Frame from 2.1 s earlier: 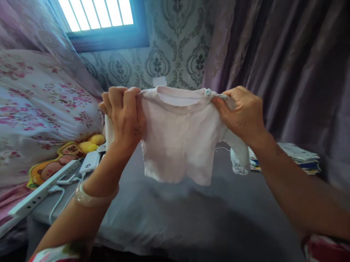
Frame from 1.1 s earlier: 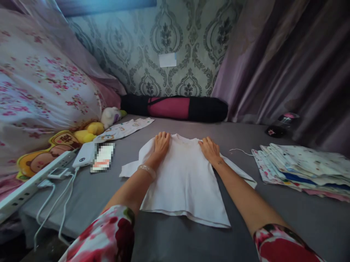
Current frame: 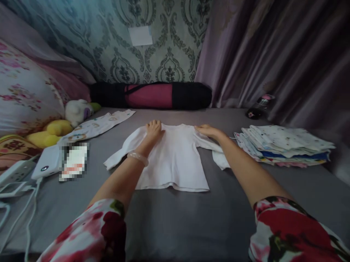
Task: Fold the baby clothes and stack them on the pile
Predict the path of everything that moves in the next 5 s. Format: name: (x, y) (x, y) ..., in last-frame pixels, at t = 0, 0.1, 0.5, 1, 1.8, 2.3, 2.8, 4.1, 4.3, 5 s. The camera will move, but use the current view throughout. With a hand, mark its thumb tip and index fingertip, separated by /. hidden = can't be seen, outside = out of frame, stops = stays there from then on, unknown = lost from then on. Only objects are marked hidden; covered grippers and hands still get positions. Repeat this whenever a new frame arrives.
left hand: (164, 131)/(160, 125) (170, 133)/(168, 127) (202, 171)/(202, 166) (207, 181)/(207, 176) (211, 195)/(206, 185) (211, 189)/(203, 185) (208, 184)/(203, 185) (201, 179)/(202, 180) (210, 187)/(205, 186) (206, 181)/(200, 167)
right hand: (193, 127)/(197, 131) (202, 132)/(204, 138) (214, 156)/(218, 143) (232, 146)/(222, 139) (213, 140)/(215, 141) (220, 135)/(217, 134) unknown

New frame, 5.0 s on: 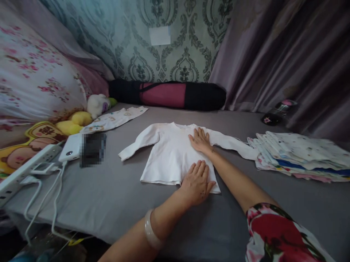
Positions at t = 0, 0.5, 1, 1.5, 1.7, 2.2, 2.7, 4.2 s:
white long-sleeved baby shirt: (180, 152) (182, 153) (184, 150) (187, 150) (187, 150) (188, 147) (189, 148) (183, 153)
left hand: (215, 183)/(209, 167) (165, 149)/(166, 150) (133, 149)/(129, 147) (119, 127)/(121, 125) (119, 129)/(120, 127) (91, 141)/(97, 137) (86, 158)/(93, 150) (154, 154)/(151, 148)
right hand: (190, 135)/(195, 129) (189, 135)/(193, 129) (163, 132)/(162, 127) (156, 130)/(159, 124) (152, 132)/(156, 125) (153, 132)/(156, 127) (153, 132)/(156, 127) (210, 163)/(212, 164)

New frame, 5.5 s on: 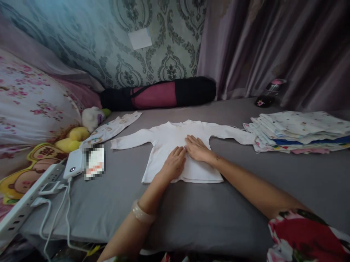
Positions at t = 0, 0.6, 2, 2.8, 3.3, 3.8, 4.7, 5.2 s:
left hand: (184, 159)/(188, 152) (187, 164)/(186, 152) (167, 153)/(167, 146) (171, 155)/(172, 148) (181, 161)/(183, 152) (189, 175)/(183, 152) (207, 152)/(205, 141) (210, 146)/(207, 138)
right hand: (186, 146)/(185, 141) (182, 127)/(187, 121) (169, 140)/(170, 131) (210, 168)/(204, 169) (211, 164)/(214, 170) (213, 172)/(222, 175) (250, 139)/(250, 136) (245, 134)/(245, 133)

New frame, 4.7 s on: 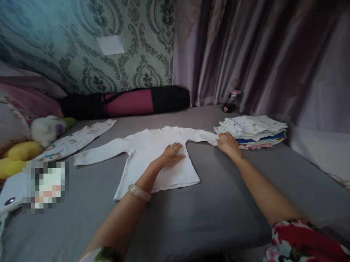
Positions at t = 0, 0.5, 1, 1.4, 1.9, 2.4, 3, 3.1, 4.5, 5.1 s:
left hand: (184, 156)/(182, 145) (186, 150)/(184, 142) (186, 148)/(185, 142) (182, 138)/(180, 132) (187, 141)/(181, 128) (180, 136)/(174, 127) (145, 136)/(144, 135) (147, 136)/(146, 134) (147, 144)/(147, 140) (149, 146)/(148, 141)
right hand: (218, 140)/(219, 137) (215, 136)/(215, 135) (210, 113)/(206, 113) (219, 113)/(215, 114) (206, 107)/(202, 106) (192, 111)/(190, 105) (152, 128)/(150, 127) (145, 136)/(143, 137) (164, 138)/(166, 133) (169, 133)/(176, 127)

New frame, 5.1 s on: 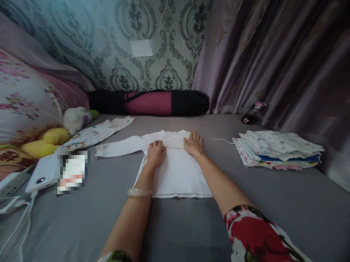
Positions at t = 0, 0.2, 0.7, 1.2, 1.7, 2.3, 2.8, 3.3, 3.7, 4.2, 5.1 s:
left hand: (164, 148)/(164, 143) (164, 148)/(164, 144) (169, 148)/(169, 141) (169, 149)/(168, 143) (168, 149)/(168, 143) (165, 148)/(167, 143) (166, 148)/(167, 143) (167, 151)/(166, 145) (164, 165)/(158, 155) (163, 164)/(157, 156) (144, 159)/(144, 161)
right hand: (185, 138)/(192, 133) (187, 138)/(193, 133) (181, 139)/(179, 133) (181, 139)/(179, 133) (180, 140)/(181, 133) (180, 162)/(183, 151) (192, 169)/(194, 156) (196, 166)/(195, 169) (180, 137)/(183, 132) (175, 138)/(176, 131) (145, 144)/(145, 141)

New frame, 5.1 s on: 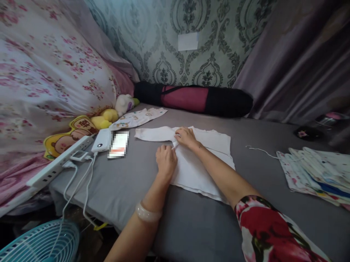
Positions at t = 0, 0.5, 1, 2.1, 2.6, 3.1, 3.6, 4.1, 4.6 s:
left hand: (173, 150)/(172, 152) (171, 153)/(168, 154) (170, 153)/(167, 154) (181, 158)/(181, 157) (181, 157)/(181, 158) unknown
right hand: (176, 136)/(175, 134) (171, 136)/(170, 136) (174, 145)/(174, 140) (186, 134)/(188, 129) (164, 129)/(163, 130) (139, 140)/(137, 136) (156, 119)/(154, 119) (197, 103)/(196, 103) (226, 120)/(225, 118)

